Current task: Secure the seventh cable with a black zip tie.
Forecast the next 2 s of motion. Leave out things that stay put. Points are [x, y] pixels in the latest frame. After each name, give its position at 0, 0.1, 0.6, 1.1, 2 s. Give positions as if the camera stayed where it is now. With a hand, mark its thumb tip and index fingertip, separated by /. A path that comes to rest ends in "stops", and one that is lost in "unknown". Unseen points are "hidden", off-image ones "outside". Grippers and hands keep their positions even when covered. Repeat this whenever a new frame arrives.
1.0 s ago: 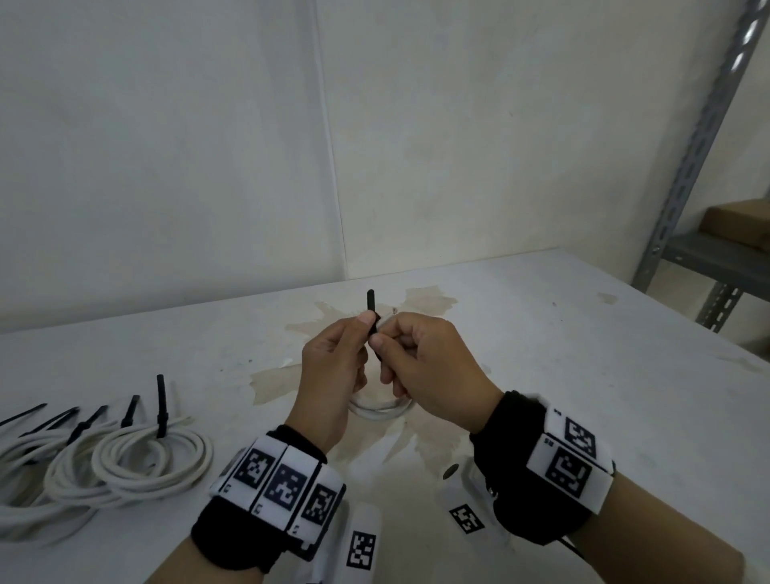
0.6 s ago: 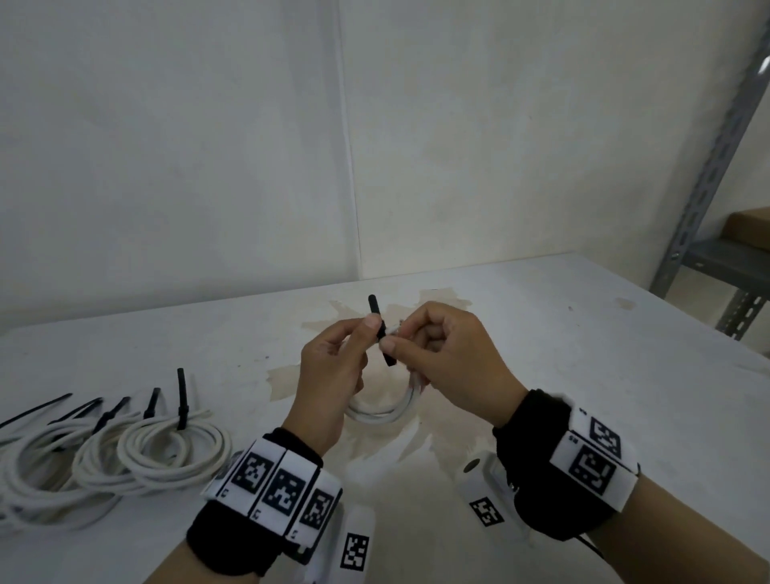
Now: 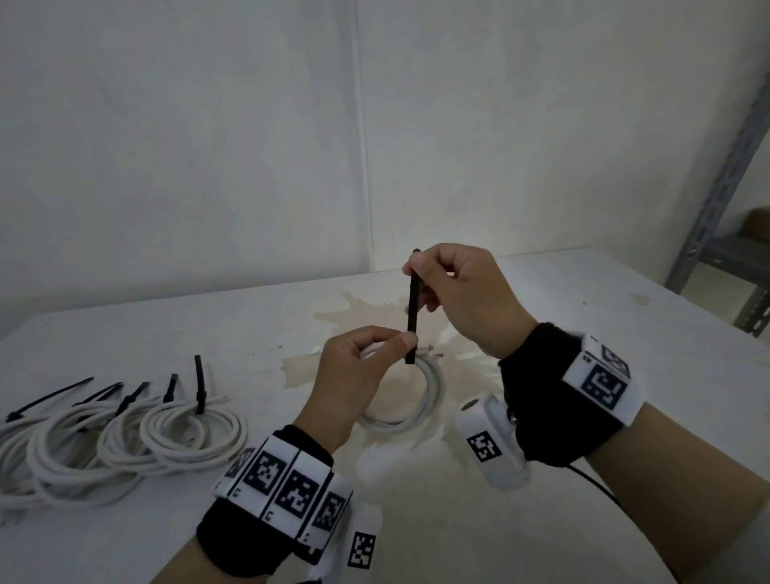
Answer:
coiled white cable: [402, 390] [395, 388] [407, 388] [372, 381] [249, 394]
black zip tie: [413, 311] [409, 311] [418, 307] [368, 307] [241, 356]
left hand: [409, 332]/[415, 342] [405, 331]/[410, 341] [417, 322]/[429, 337] [366, 306]/[377, 337] [218, 367]/[223, 384]
right hand: [411, 253]/[405, 277] [406, 260]/[403, 280] [409, 273]/[419, 284] [384, 283]/[387, 273] [265, 369]/[269, 362]

